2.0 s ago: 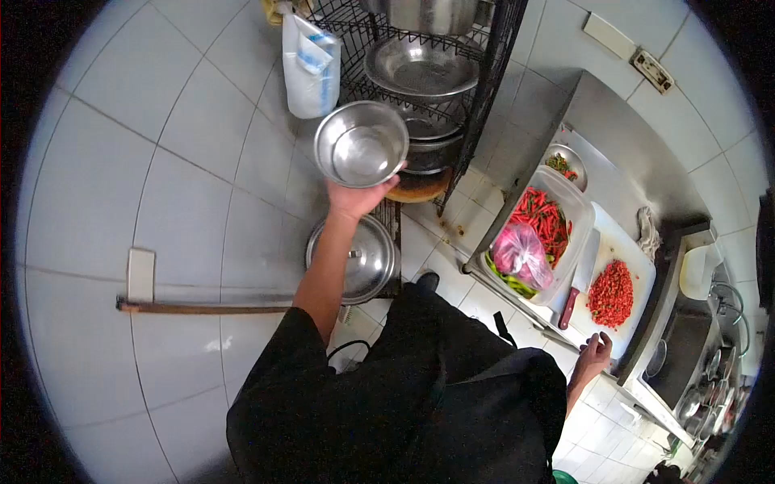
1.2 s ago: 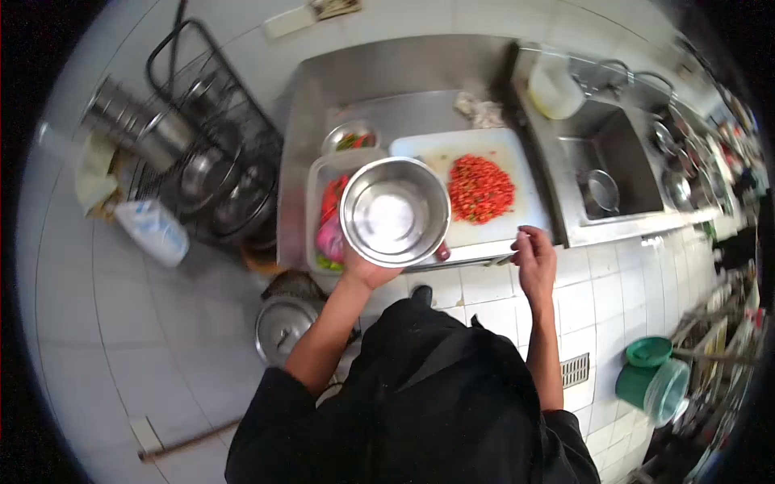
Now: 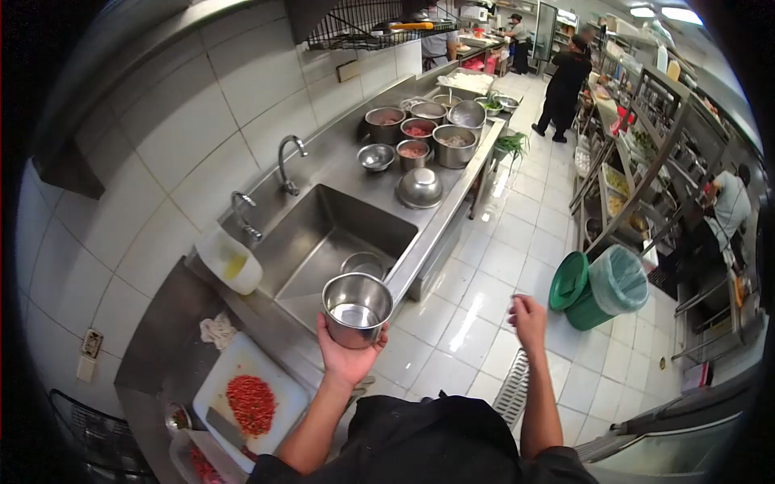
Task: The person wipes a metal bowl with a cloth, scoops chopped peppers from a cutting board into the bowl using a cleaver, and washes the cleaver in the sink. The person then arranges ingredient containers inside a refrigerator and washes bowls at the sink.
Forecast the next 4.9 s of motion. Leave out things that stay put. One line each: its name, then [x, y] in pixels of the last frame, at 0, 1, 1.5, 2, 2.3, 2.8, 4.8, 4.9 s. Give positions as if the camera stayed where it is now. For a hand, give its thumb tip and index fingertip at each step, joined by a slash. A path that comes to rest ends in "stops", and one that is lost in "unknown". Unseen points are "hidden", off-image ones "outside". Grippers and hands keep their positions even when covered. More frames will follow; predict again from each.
deep steel bowl: [356, 307] [518, 205] [497, 189] [508, 202] [517, 224] [502, 253] [565, 234] [563, 208]
left hand: [319, 315]/[366, 306] [334, 177]/[321, 194] [297, 202]/[312, 203] [339, 243]/[336, 250] [345, 243]/[348, 246] [350, 259]/[348, 262] [351, 199]/[336, 220] [378, 161]/[361, 178]
right hand: [517, 299]/[512, 298] [535, 204]/[539, 207] [511, 183]/[515, 185] [523, 196]/[528, 198] [531, 218]/[535, 219] [521, 253]/[524, 254] [574, 233]/[577, 237] [571, 210]/[574, 213]

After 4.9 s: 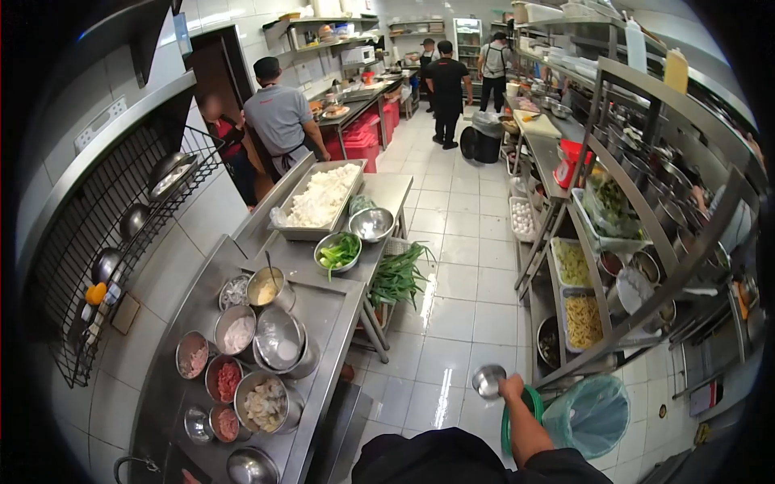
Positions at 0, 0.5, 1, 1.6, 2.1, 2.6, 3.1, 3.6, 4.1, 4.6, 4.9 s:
deep steel bowl: [489, 381] [512, 324] [520, 295] [496, 186] [493, 161] [444, 103] [476, 87] [482, 87] [504, 77] [500, 83] [497, 87]
gray cloth: hidden hidden hidden hidden hidden hidden [510, 41] [538, 45] [539, 34] [497, 70] [495, 78]
left hand: [189, 470]/[189, 482] [378, 217]/[370, 205] [466, 188]/[465, 192] [439, 159]/[436, 162] [463, 132]/[462, 137] [433, 100]/[445, 107] [468, 83]/[477, 87] [475, 83]/[482, 88] [499, 74]/[506, 77] [506, 74]/[510, 76] [500, 85]/[502, 89]
right hand: [502, 382]/[508, 381] [523, 326]/[527, 328] [531, 299]/[534, 301] [506, 186]/[508, 186] [502, 161]/[503, 160] [450, 100]/[451, 101] [492, 68]/[493, 70] [537, 39]/[544, 38] [526, 23]/[529, 22] [507, 72]/[507, 73] [487, 83]/[495, 84]

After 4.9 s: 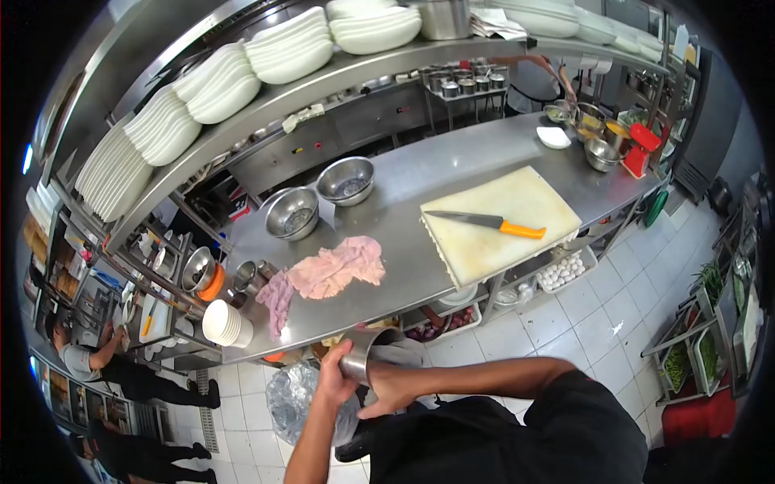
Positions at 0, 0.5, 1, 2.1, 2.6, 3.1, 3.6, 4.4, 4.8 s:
deep steel bowl: [358, 356] [372, 407] outside [281, 448] [221, 423] [230, 427] [214, 476] [168, 467] [147, 438]
gray cloth: [400, 352] [440, 402] outside [289, 439] [207, 342] [166, 56] hidden hidden hidden
left hand: [348, 341]/[365, 331] [352, 416]/[360, 397] outside [261, 450]/[270, 437] [208, 430]/[220, 412] [212, 443]/[226, 421] outside/[212, 472] [161, 478]/[167, 464] [141, 449]/[147, 436]
right hand: [364, 407]/[344, 368] [395, 444]/[369, 431] outside [283, 452]/[275, 441] [240, 319]/[229, 300] [143, 39]/[155, 2] [182, 439]/[179, 436] [207, 403]/[210, 402] [118, 340]/[121, 337]

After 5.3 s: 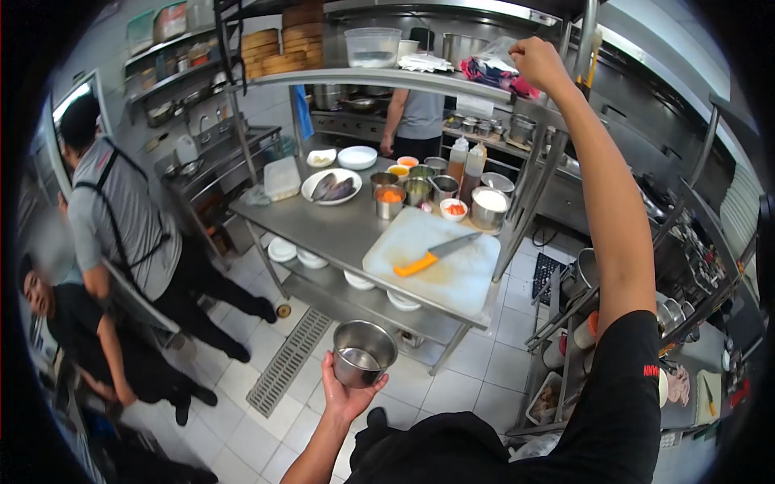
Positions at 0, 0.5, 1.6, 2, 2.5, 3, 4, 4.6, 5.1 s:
deep steel bowl: [363, 352] [374, 276] [370, 278] [375, 272] [436, 285] [461, 415] outside outside outside
white paper towel: hidden hidden hidden [513, 53] [517, 215] [466, 430] outside outside outside
left hand: [326, 354]/[361, 346] [345, 263]/[375, 271] [341, 263]/[368, 270] [347, 255]/[376, 267] [419, 260]/[443, 271] [480, 393]/[466, 421] outside outside outside
right hand: [513, 53]/[511, 51] [508, 70]/[507, 65] [505, 66]/[510, 66] [521, 39]/[528, 42] [426, 279]/[425, 273] [431, 440]/[436, 431] outside outside outside

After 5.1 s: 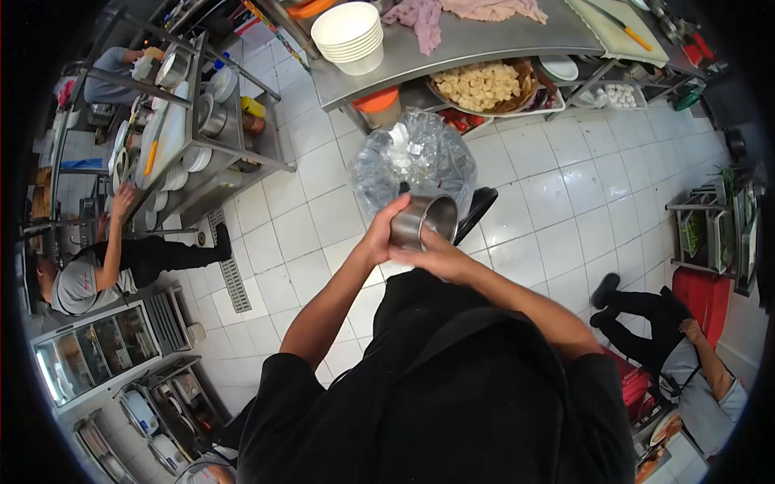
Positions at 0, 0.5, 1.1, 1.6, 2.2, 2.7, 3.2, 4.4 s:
deep steel bowl: [424, 223] [390, 184] [579, 149] [636, 106] [706, 122] [713, 105] [742, 138] hidden
white paper towel: [443, 205] [446, 178] [468, 126] [468, 126] hidden hidden hidden hidden
left hand: [403, 193]/[421, 197] [356, 179]/[380, 173] [555, 125]/[573, 136] [622, 78]/[630, 96] [704, 101]/[704, 119] [710, 89]/[712, 104] unknown
right hand: [398, 250]/[396, 226] [449, 174]/[446, 167] [599, 174]/[593, 173] [644, 178]/[640, 179] [714, 201]/[711, 205] [728, 153]/[726, 153] [709, 208]/[708, 207] [739, 160]/[738, 160]

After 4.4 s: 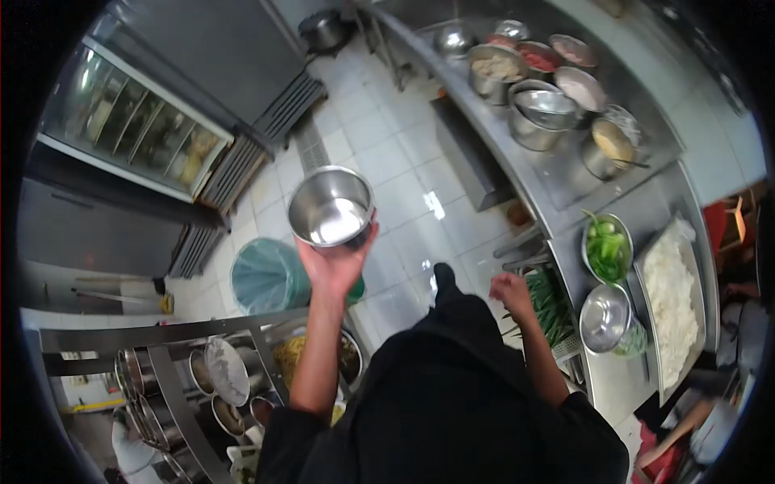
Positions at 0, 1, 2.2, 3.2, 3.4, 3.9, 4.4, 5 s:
deep steel bowl: [331, 208] [282, 56] [293, 6] outside outside outside outside outside
left hand: [297, 221]/[339, 198] [260, 60]/[286, 54] [282, 7]/[296, 6] outside outside outside outside outside
right hand: [494, 286]/[491, 286] [415, 97]/[414, 98] [345, 14]/[346, 16] outside outside outside outside unknown

